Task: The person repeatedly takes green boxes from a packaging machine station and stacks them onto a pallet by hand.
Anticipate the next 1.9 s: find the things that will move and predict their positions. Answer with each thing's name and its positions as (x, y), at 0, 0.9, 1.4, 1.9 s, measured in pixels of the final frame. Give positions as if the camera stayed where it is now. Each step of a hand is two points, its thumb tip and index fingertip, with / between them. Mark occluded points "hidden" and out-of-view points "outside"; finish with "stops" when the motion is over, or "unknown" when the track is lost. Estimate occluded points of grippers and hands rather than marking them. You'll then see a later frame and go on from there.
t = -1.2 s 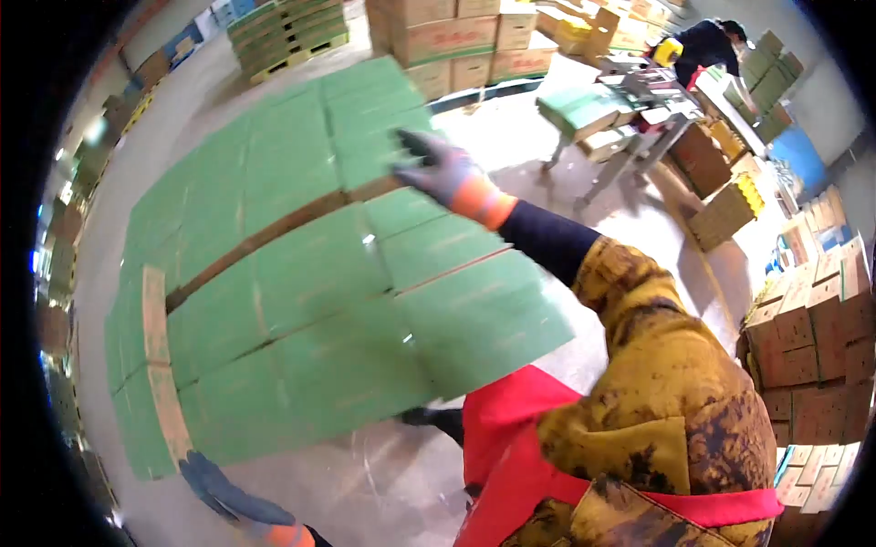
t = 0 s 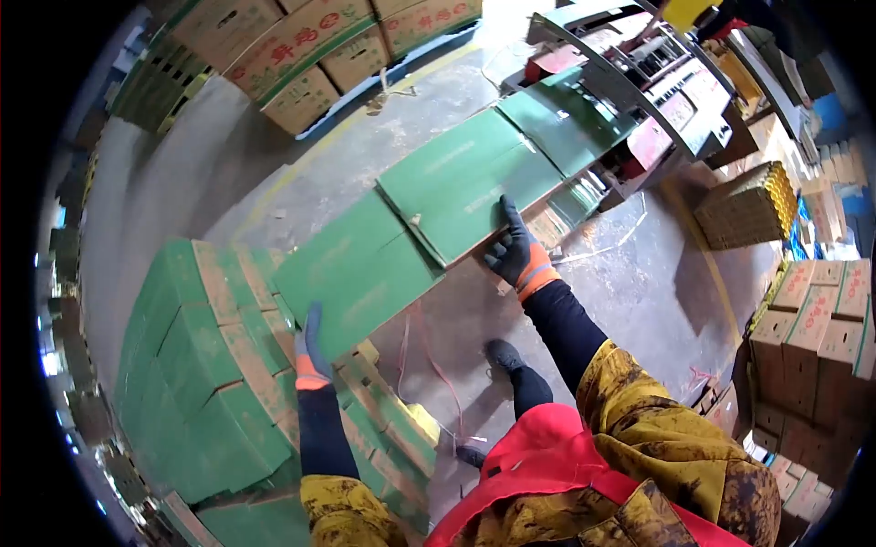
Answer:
pair of green boxes: (415, 230) outside outside outside
left hand: (313, 310)/(319, 300) outside outside outside
right hand: (506, 203)/(496, 207) (228, 502)/(229, 479) (200, 543)/(207, 536) (195, 539)/(202, 533)

